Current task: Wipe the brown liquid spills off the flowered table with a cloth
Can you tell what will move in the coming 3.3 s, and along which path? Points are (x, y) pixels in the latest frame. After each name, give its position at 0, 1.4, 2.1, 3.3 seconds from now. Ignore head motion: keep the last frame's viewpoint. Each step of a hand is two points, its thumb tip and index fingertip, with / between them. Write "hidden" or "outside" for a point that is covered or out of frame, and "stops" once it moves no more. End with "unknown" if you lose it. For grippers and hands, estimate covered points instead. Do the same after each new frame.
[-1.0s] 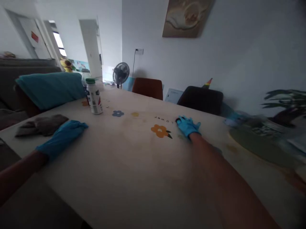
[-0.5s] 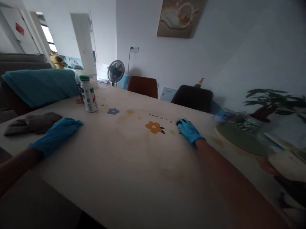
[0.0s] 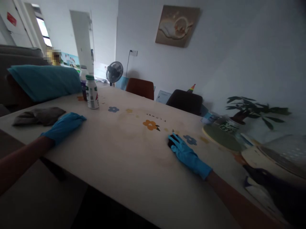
small dark cloth: (172, 142) (124, 113) (115, 139) (164, 143)
right hand: (171, 145)/(168, 137) (121, 114)/(121, 109) (112, 149)/(105, 139) (162, 147)/(157, 139)

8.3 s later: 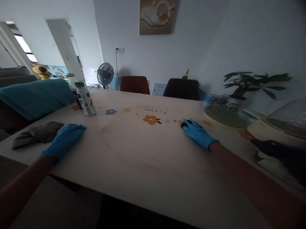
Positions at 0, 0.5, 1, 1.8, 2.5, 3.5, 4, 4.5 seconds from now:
small dark cloth: (185, 125) (174, 111) (136, 109) (106, 133) (153, 158) (185, 150) (208, 168) (201, 139)
right hand: (183, 125)/(183, 120) (168, 112)/(168, 109) (134, 112)/(131, 109) (109, 140)/(97, 139) (166, 171)/(152, 175) (209, 148)/(198, 142) (237, 145)/(220, 141) (242, 146)/(227, 144)

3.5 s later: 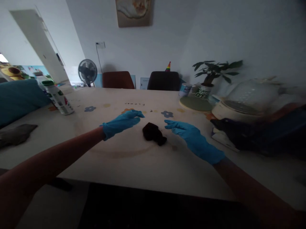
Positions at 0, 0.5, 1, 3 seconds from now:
small dark cloth: (153, 134) (172, 145) (171, 123) hidden
left hand: (139, 119)/(142, 116) (178, 161)/(181, 152) (176, 129)/(177, 127) unknown
right hand: (170, 129)/(165, 125) (192, 123)/(182, 122) (196, 123)/(187, 124) (194, 125)/(184, 125)

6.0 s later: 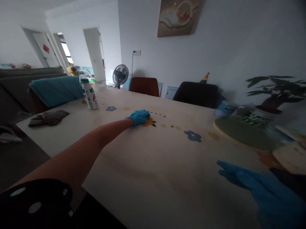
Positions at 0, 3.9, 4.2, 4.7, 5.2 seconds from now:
small dark cloth: (145, 117) (132, 126) (123, 128) (115, 128) (124, 122)
left hand: (147, 119)/(148, 119) (135, 123)/(133, 128) (125, 131)/(126, 126) (118, 135)/(116, 121) (117, 123)/(127, 116)

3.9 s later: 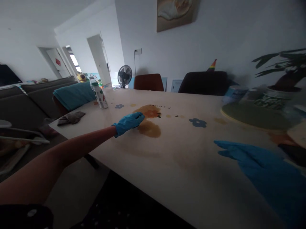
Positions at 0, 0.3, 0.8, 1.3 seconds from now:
small dark cloth: (139, 118) (132, 122) (125, 122) (132, 115)
left hand: (142, 116)/(141, 120) (134, 124)/(134, 120) (128, 127)/(125, 116) (127, 116)/(135, 110)

